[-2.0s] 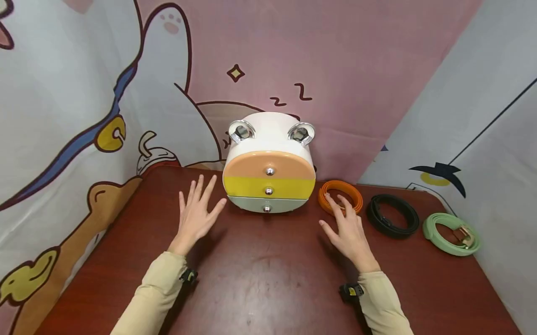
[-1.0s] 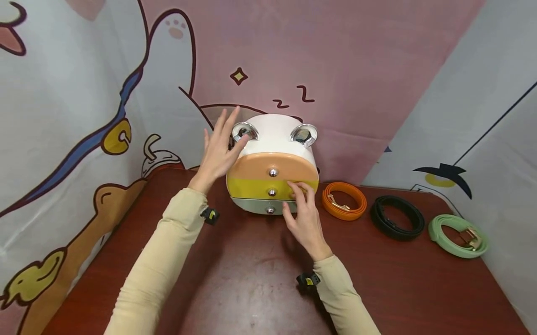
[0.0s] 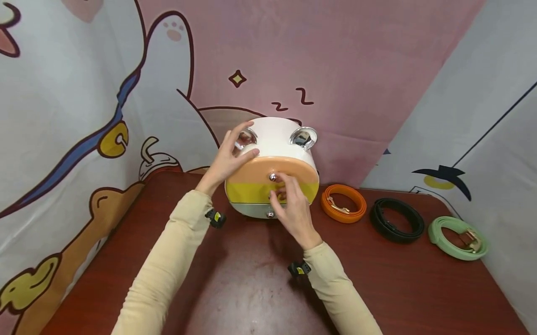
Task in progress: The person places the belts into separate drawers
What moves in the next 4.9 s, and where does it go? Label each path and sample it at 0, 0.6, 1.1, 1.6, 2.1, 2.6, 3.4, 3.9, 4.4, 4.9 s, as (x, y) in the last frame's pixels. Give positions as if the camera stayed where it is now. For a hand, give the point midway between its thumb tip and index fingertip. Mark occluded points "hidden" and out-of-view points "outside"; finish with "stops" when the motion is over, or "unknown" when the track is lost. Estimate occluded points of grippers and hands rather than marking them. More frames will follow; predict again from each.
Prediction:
peach-orange drawer with silver knob: (272, 170) (272, 170) (272, 169) (272, 170) (272, 171) (272, 174) (272, 177) (271, 179) (272, 181) (273, 184)

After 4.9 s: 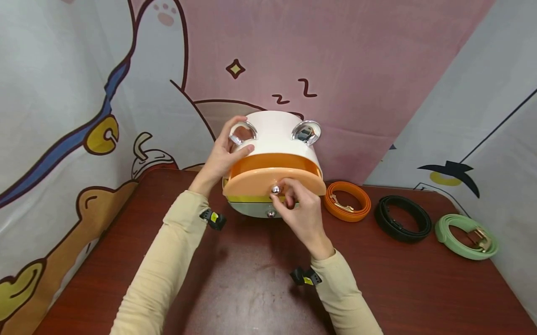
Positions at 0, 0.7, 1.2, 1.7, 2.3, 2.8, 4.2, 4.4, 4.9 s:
peach-orange drawer with silver knob: (274, 182) (276, 189) (276, 195) (278, 203) (279, 211) (279, 217) stops
right hand: (281, 190) (283, 198) (284, 205) (287, 213) (288, 224) (288, 231) (304, 225) (316, 221) (335, 209)

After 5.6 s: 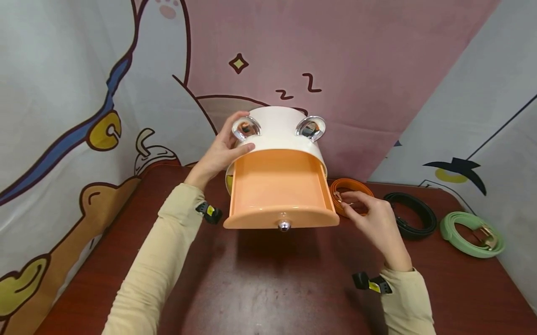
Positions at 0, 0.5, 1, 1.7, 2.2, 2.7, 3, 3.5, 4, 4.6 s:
coiled orange belt: (351, 197) (351, 197) (351, 197) (349, 197) (344, 196) (339, 200) (336, 206) (336, 214) (338, 217) (344, 214)
right hand: (347, 200) (362, 201) (371, 205) (373, 201) (367, 195) (361, 194) (357, 195) (352, 202) (357, 205) (364, 199)

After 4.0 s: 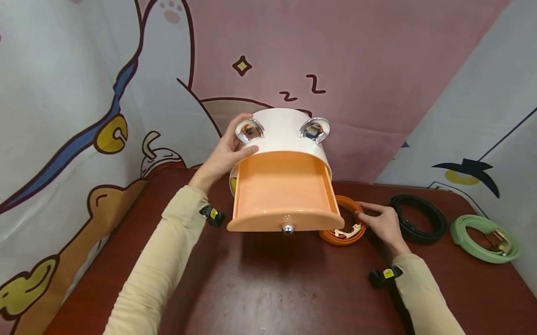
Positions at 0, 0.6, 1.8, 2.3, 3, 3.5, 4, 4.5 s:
coiled orange belt: (342, 221) (348, 218) (362, 210) (368, 198) (372, 180) (364, 172) (345, 172) (321, 173)
right hand: (363, 207) (370, 202) (387, 190) (397, 178) (402, 157) (390, 146) (369, 146) (346, 148)

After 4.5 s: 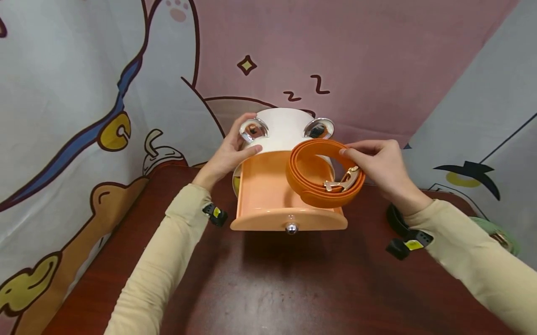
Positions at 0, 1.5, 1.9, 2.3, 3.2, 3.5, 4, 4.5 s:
coiled orange belt: (326, 173) (284, 182) (284, 184) (288, 186) stops
right hand: (350, 149) (312, 165) (309, 166) (309, 166) (323, 175) (325, 186) (322, 203) (316, 216)

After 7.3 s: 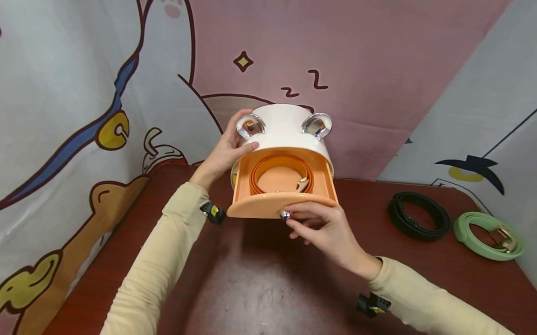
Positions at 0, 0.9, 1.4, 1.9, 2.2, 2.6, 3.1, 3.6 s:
peach-orange drawer with silver knob: (284, 206) (283, 202) (284, 196) (285, 189) (284, 186) (284, 183) (284, 180) (283, 174)
right hand: (292, 219) (293, 215) (294, 208) (294, 201) (293, 196) (293, 193) (292, 188) (291, 182)

